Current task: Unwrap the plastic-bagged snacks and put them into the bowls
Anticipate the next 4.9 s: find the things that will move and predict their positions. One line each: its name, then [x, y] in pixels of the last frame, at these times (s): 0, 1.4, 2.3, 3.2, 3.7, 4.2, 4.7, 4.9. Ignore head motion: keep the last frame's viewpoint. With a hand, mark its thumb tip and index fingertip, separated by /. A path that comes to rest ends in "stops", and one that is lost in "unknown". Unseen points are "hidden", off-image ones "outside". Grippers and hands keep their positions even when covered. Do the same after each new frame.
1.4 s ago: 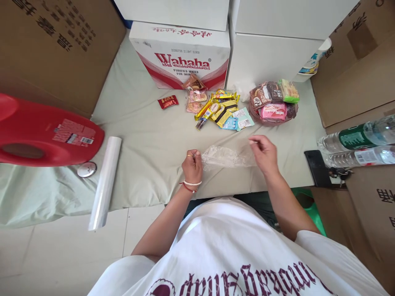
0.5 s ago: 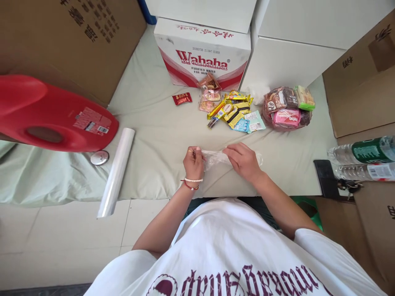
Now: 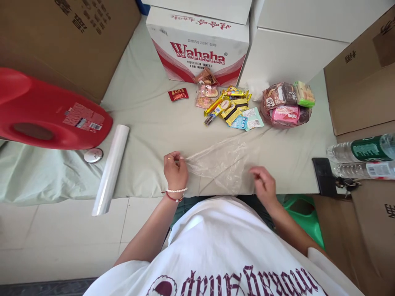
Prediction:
clear plastic wrap sheet: [221, 163] [224, 163] [228, 159] [227, 158] [238, 156] [235, 154] [226, 148] [229, 149]
left hand: [180, 156]/[179, 154] [209, 146]/[205, 148] [210, 155]/[209, 141] [214, 142]/[207, 127] [210, 151]/[225, 142] [207, 144]/[213, 148] [199, 139]/[196, 151] [200, 140]/[197, 140]
right hand: [254, 176]/[247, 170] [244, 149]/[240, 143] [260, 146]/[264, 136] [236, 180]/[233, 168] [236, 180]/[232, 169] [237, 179]/[234, 166] [237, 174]/[234, 159] [238, 172]/[234, 157]

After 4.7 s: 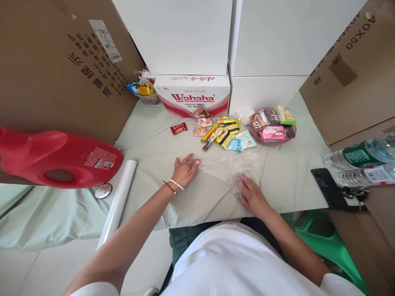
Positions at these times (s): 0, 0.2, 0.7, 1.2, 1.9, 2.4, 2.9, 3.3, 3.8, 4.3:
clear plastic wrap sheet: [225, 169] [227, 169] [236, 169] [217, 178] [224, 182] [220, 176] [223, 187] [219, 183] [219, 184] [221, 180]
brown snack packet: [201, 113] [201, 113] [201, 113] [201, 113] [201, 113] [200, 111] [212, 162] [218, 179] stops
left hand: [198, 164]/[196, 175] [200, 164]/[197, 165] [226, 170]/[220, 164] [191, 201]/[196, 189] [205, 187]/[202, 172] [205, 187]/[201, 172] [205, 187]/[202, 172] [206, 187]/[201, 173] [200, 191]/[199, 177] [195, 202]/[200, 200]
right hand: [238, 193]/[233, 179] [240, 192]/[232, 177] [236, 192]/[221, 179] [230, 193]/[222, 182] [251, 180]/[245, 171] [205, 113]/[205, 109] [223, 161]/[218, 161] [223, 185]/[218, 173] [225, 189]/[217, 177] [245, 197]/[237, 197]

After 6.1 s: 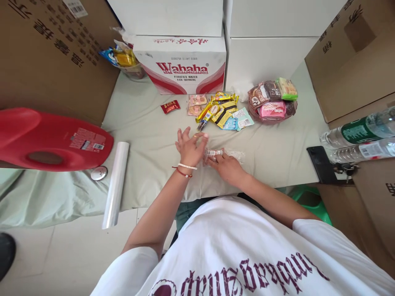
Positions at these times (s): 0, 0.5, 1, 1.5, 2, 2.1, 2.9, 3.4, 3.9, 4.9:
clear plastic wrap sheet: [219, 155] [214, 156] [221, 154] [209, 153] [206, 150] [209, 149] [259, 104] [255, 100] [258, 100] hidden
brown snack packet: [215, 155] [213, 156] [214, 154] [209, 153] [206, 150] [209, 149] [259, 104] [255, 99] [258, 100] hidden
red bowl of snacks: [272, 102] [272, 102] [272, 102] [272, 102] [272, 102] [272, 102] [272, 102] [272, 101] [273, 102] [291, 102]
left hand: [210, 140]/[206, 140] [192, 160]/[186, 155] [221, 163]/[221, 152] [216, 168]/[219, 157] [180, 181]/[182, 176] [183, 181]/[185, 176] stops
right hand: [218, 166]/[207, 160] [220, 169]/[209, 159] [226, 165]/[219, 164] [216, 152]/[213, 152] [204, 161]/[200, 152] [217, 154]/[208, 149] [260, 107]/[256, 102] [255, 98]/[252, 92] [260, 99]/[259, 91] [299, 120]/[292, 119]

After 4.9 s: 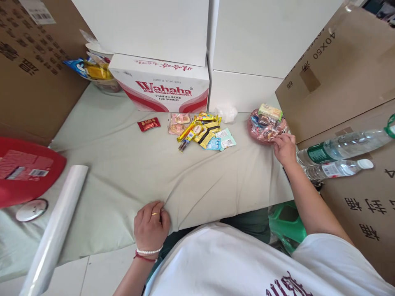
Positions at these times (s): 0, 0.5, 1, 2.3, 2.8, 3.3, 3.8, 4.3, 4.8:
clear plastic wrap sheet: hidden hidden hidden [180, 199] [201, 191] [206, 191] [210, 183] [207, 187] [203, 194]
left hand: [162, 208]/[165, 203] [161, 210]/[165, 203] [160, 212]/[164, 207] [173, 202]/[171, 202] [197, 191]/[192, 192] [206, 196]/[203, 197] [194, 188]/[191, 195] [184, 184]/[186, 190] [175, 195]/[179, 201]
right hand: [275, 143]/[270, 142] [227, 116]/[227, 112] unknown

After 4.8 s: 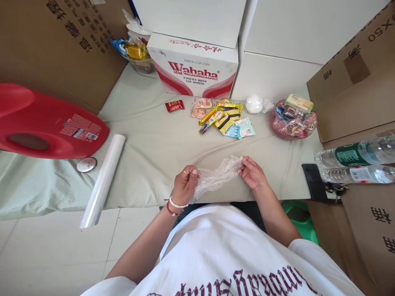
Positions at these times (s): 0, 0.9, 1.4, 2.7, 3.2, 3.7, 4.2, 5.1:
left hand: [196, 170]/[197, 177] [211, 195]/[221, 188] [224, 183]/[222, 175] [206, 158]/[206, 163] [190, 158]/[189, 164] [181, 151]/[176, 150] [208, 181]/[205, 159] [204, 184]/[200, 160]
right hand: [243, 159]/[244, 161] [225, 172]/[227, 175] [219, 177]/[224, 175] [239, 179]/[237, 167] [230, 153]/[232, 154] [239, 145]/[241, 153] [243, 141]/[243, 143] [206, 126]/[201, 124]

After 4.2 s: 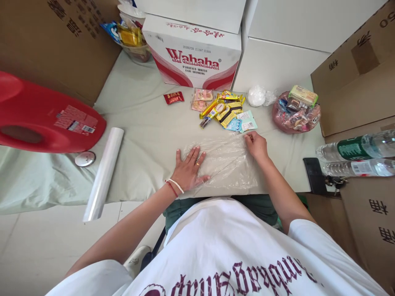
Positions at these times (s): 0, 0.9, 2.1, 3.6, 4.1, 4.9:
bunch of yellow snack bars: [209, 113] [207, 114] [228, 103] [214, 173] [223, 172] [216, 168]
left hand: [210, 175]/[206, 153] [206, 178]/[201, 154] [206, 178]/[201, 154] [204, 183]/[200, 153] [205, 184]/[201, 153] [194, 177]/[197, 156]
right hand: [245, 135]/[245, 137] [207, 119]/[202, 117] [235, 101]/[233, 97] [222, 177]/[217, 162] [230, 176]/[226, 170] [221, 176]/[215, 163]

